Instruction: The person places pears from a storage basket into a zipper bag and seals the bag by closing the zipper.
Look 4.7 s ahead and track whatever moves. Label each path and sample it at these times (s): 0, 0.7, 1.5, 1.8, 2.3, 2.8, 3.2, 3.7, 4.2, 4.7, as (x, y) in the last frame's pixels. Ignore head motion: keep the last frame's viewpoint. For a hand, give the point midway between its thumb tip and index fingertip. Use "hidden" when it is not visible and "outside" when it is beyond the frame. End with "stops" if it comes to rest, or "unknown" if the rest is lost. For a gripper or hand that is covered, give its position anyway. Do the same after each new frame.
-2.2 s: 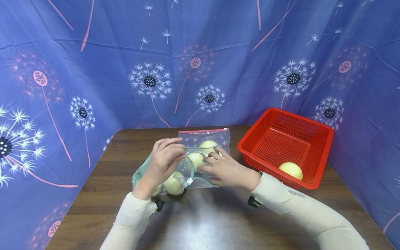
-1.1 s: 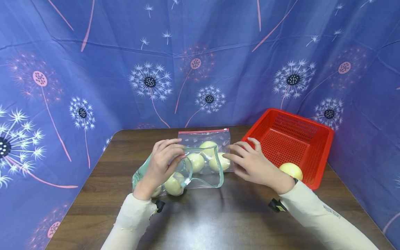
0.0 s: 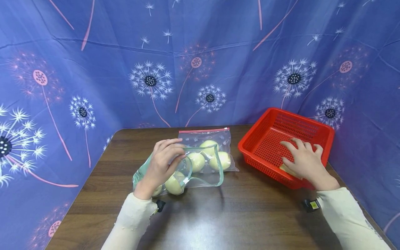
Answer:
pale yellow pear: (289, 169) (288, 169) (288, 167) (290, 166) (290, 156) (283, 150) (273, 147) (257, 150) (235, 157) (214, 168)
right hand: (287, 151) (288, 165) (289, 168) (290, 166) (289, 160) (281, 153) (271, 150) (254, 153) (231, 161) (209, 176)

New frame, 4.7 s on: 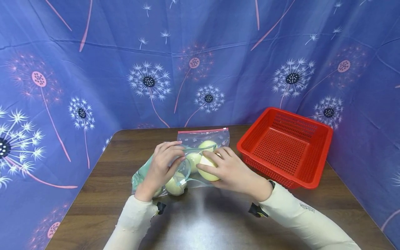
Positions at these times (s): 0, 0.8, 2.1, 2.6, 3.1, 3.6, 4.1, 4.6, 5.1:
pale yellow pear: (210, 167) (202, 177) (191, 179) (192, 179) stops
left hand: (188, 158) (188, 160) (187, 160) (189, 161) (191, 163) (196, 167) (198, 173) (193, 199) (190, 197)
right hand: (206, 175) (205, 181) (212, 169) (220, 157) (217, 162) (218, 160) (220, 160) stops

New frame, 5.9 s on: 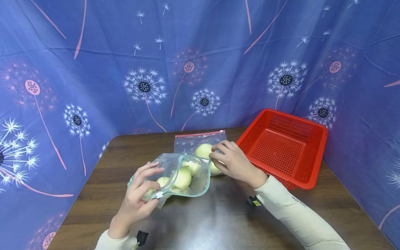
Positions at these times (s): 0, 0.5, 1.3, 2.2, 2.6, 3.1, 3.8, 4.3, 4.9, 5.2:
pale yellow pear: (181, 178) (176, 177) (177, 183) (192, 193) (207, 192) (226, 187) (240, 186) stops
clear bag with green zipper: (173, 178) (166, 178) (157, 179) (170, 173) (184, 171) (203, 167) (217, 167) (217, 167) (219, 171) (220, 171)
left hand: (159, 194) (130, 180) (108, 158) (115, 137) (134, 137) (157, 135) (172, 135) (174, 137) (179, 137) (184, 140)
right hand: (215, 159) (215, 159) (216, 157) (231, 142) (242, 131) (258, 122) (271, 120) (267, 122) (215, 134) (199, 137)

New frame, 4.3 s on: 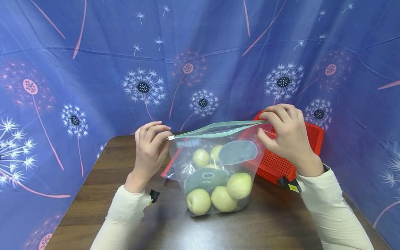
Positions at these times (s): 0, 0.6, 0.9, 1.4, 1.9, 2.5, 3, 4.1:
pale yellow pear: (239, 185) (240, 187) (241, 188) (241, 189) (240, 189) (240, 188) (238, 188) (228, 188)
clear bag with green zipper: (217, 167) (220, 171) (221, 171) (222, 172) (222, 172) (221, 171) (217, 171) (206, 168)
left hand: (175, 137) (180, 137) (185, 140) (189, 142) (188, 144) (182, 142) (174, 140) (164, 138)
right hand: (266, 122) (216, 134) (200, 137) (192, 141) (197, 139) (211, 135) (227, 130) (254, 126)

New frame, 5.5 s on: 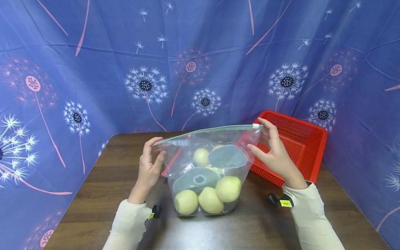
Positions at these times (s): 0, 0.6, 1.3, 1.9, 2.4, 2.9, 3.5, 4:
pale yellow pear: (228, 189) (228, 188) (229, 189) (218, 183) (194, 170) (178, 169) (166, 174) (169, 172)
clear bag with green zipper: (208, 169) (208, 169) (210, 171) (200, 162) (177, 149) (162, 154) (163, 164) (163, 165)
left hand: (166, 144) (184, 172) (192, 197) (182, 188) (156, 176) (142, 177) stops
right hand: (258, 134) (237, 170) (234, 187) (225, 179) (201, 166) (187, 166) (181, 171) (183, 172)

